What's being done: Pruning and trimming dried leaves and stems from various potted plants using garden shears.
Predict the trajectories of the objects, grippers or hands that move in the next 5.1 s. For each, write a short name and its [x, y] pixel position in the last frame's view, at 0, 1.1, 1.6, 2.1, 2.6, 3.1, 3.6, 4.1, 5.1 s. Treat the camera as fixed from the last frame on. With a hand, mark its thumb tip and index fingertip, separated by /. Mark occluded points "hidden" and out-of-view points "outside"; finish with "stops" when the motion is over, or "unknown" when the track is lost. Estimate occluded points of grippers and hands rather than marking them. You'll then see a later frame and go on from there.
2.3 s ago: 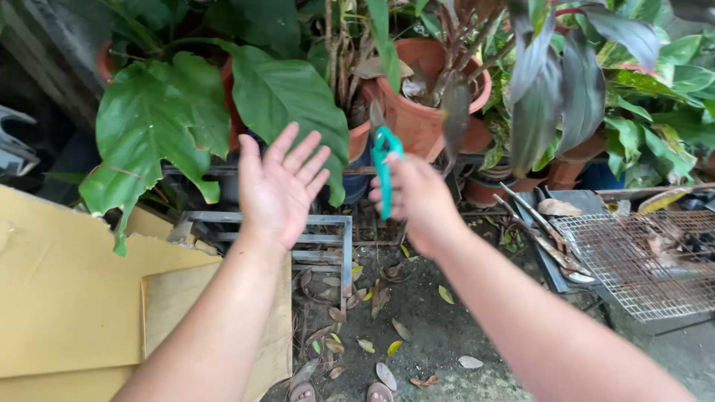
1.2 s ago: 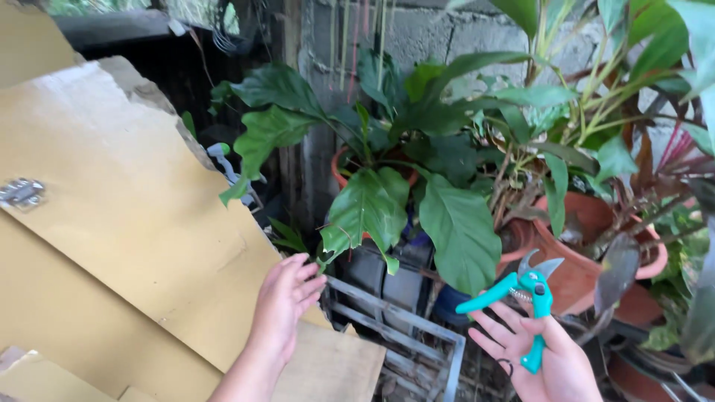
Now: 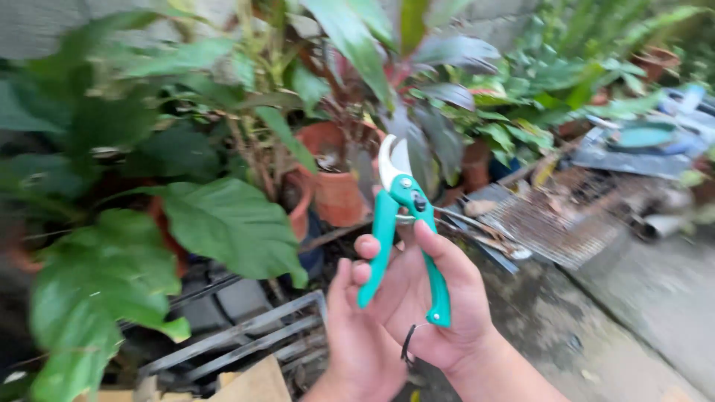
teal pruning shears: [404, 212] outside outside outside outside [670, 145] [601, 116] [550, 120] [483, 97]
left hand: [341, 263]/[383, 245] [451, 255]/[472, 220] [525, 261]/[543, 232] [518, 191]/[541, 177] [510, 133]/[533, 128] [485, 124]/[503, 120] [472, 129]/[477, 125] [485, 156]/[478, 149] [459, 155]/[452, 148]
right hand: [427, 222]/[383, 204] outside outside outside outside [667, 157]/[665, 149] [609, 127]/[592, 121] [565, 134]/[551, 122] [492, 115]/[492, 93]

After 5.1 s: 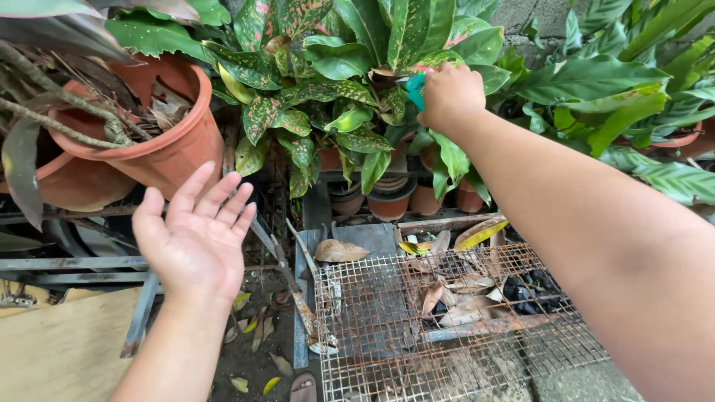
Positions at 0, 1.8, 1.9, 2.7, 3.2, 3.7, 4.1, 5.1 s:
teal pruning shears: [416, 87] [242, 26] [238, 19] [298, 174] [389, 84] [408, 102] [412, 107] [397, 103]
left hand: [149, 192]/[213, 167] outside/[247, 12] outside [301, 154]/[332, 174] [252, 139]/[285, 141] [229, 170]/[260, 169] [236, 165]/[267, 165] [167, 126]/[219, 102]

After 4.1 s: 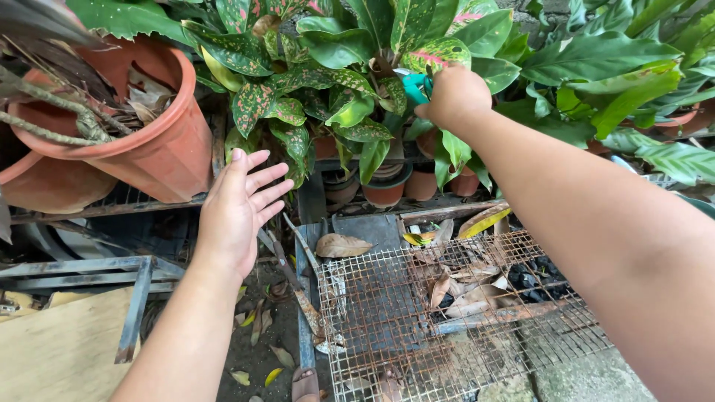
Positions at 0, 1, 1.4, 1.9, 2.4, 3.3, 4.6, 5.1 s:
teal pruning shears: [417, 86] [403, 82] [398, 78] [396, 60] [397, 75] [502, 250] [458, 395] outside
left hand: [235, 153]/[267, 153] [156, 111]/[212, 83] [147, 120]/[210, 88] [153, 147]/[209, 118] [153, 144]/[210, 119] [420, 175]/[433, 178] outside/[12, 334] outside/[101, 356]
right hand: [418, 116]/[442, 93] [408, 123]/[432, 67] [402, 111]/[423, 68] [404, 96]/[421, 53] [412, 105]/[420, 80] [509, 293]/[505, 256] outside outside

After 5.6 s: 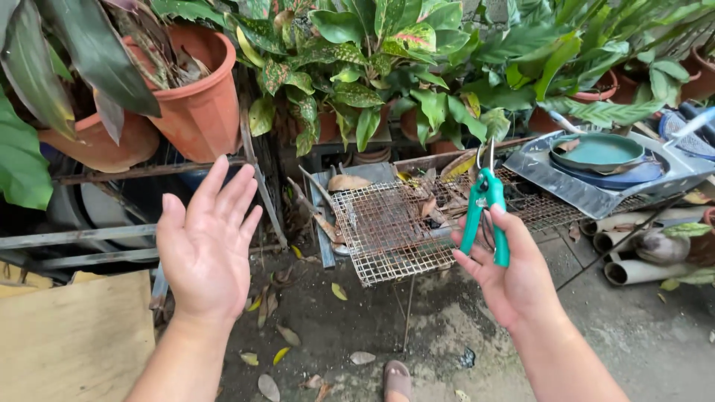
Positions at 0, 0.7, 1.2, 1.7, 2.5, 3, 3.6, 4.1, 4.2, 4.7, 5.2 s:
teal pruning shears: [486, 201] [483, 211] [491, 192] [521, 137] [472, 161] [461, 158] [455, 185] [300, 120] [249, 83] [169, 55] [254, 79]
purple-leaved ti plant: [73, 56] [73, 56] [73, 56] [73, 56] [73, 56] [73, 56] outside outside outside outside outside
left hand: [162, 198]/[226, 157] [172, 184]/[229, 151] [214, 182]/[255, 149] [318, 174]/[323, 135] [342, 113]/[308, 106] [303, 106]/[276, 56] outside outside outside outside outside
right hand: [500, 215]/[477, 213] [493, 223]/[475, 221] [502, 194]/[483, 198] [532, 137]/[513, 145] [478, 160]/[466, 172] [469, 165]/[455, 169] [462, 195]/[450, 200] [298, 150]/[312, 122] [245, 121]/[270, 82] [180, 91]/[198, 51] [251, 107]/[272, 71]

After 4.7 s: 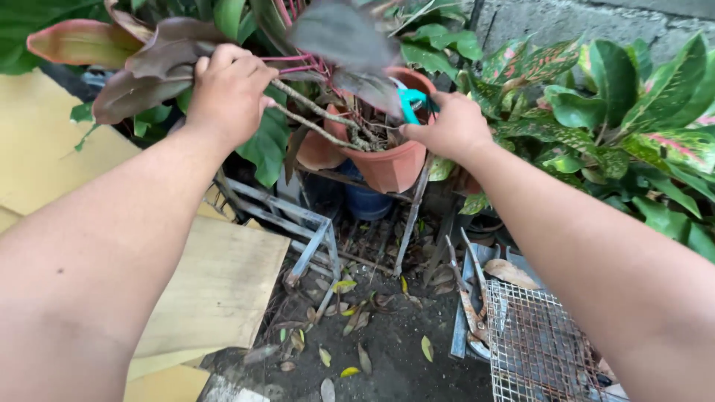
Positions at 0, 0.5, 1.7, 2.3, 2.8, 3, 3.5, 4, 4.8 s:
teal pruning shears: [410, 103] [468, 139] [399, 102] [461, 111] [568, 137] [563, 175] [547, 156] [445, 58] [364, 57]
purple-leaved ti plant: [257, 61] [265, 96] [259, 79] [276, 68] [265, 74] [269, 67] [261, 70] [263, 67] [261, 63]
long withered leaf: hidden hidden [366, 67] [412, 88] [521, 91] [521, 137] hidden hidden hidden
left hand: [271, 106]/[274, 76] [266, 88]/[251, 85] [268, 99]/[269, 87] [271, 95]/[273, 83] [260, 99]/[263, 93] [267, 99]/[265, 91] [268, 100]/[272, 89] stops
right hand: [405, 136]/[432, 103] [454, 164]/[486, 134] [403, 126]/[416, 105] [472, 116]/[465, 123] [593, 148]/[566, 150] [574, 195]/[573, 181] [539, 195]/[585, 153] [442, 93]/[471, 57] [357, 84]/[389, 53]

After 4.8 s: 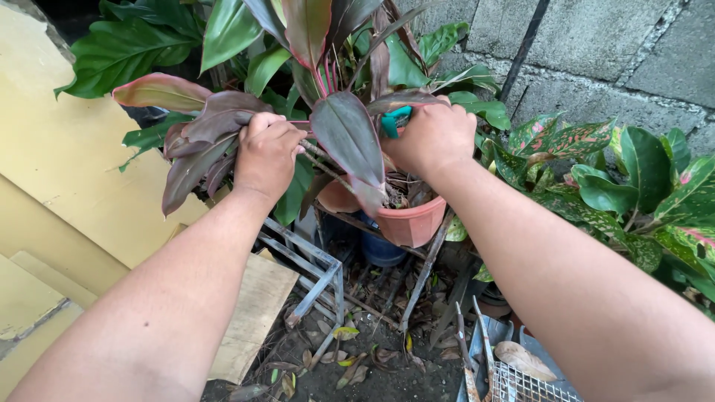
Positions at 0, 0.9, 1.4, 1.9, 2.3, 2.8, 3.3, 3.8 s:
teal pruning shears: [393, 121] [475, 137] [570, 210] [464, 37] [424, 29] [433, 37] [512, 83] [627, 124]
purple-leaved ti plant: [296, 117] [299, 106] [298, 105] [293, 106] [291, 107] stops
withered brown leaf with stalk: hidden [422, 83] [537, 183] [469, 234] hidden hidden hidden hidden
thin dark dried leaf: [404, 36] [404, 36] [404, 36] [404, 36] [404, 36] [415, 4] [509, 25] [618, 85]
left hand: [298, 147]/[304, 135] [296, 151]/[299, 138] [297, 152]/[300, 139] [295, 154]/[296, 144] [293, 154]/[293, 146] [282, 149]/[288, 139] stops
right hand: [383, 144]/[418, 119] [470, 171]/[497, 142] [560, 229]/[592, 216] [456, 79]/[495, 25] [417, 60]/[450, 25] [430, 70]/[452, 36] [504, 111]/[532, 86] [600, 148]/[643, 134]

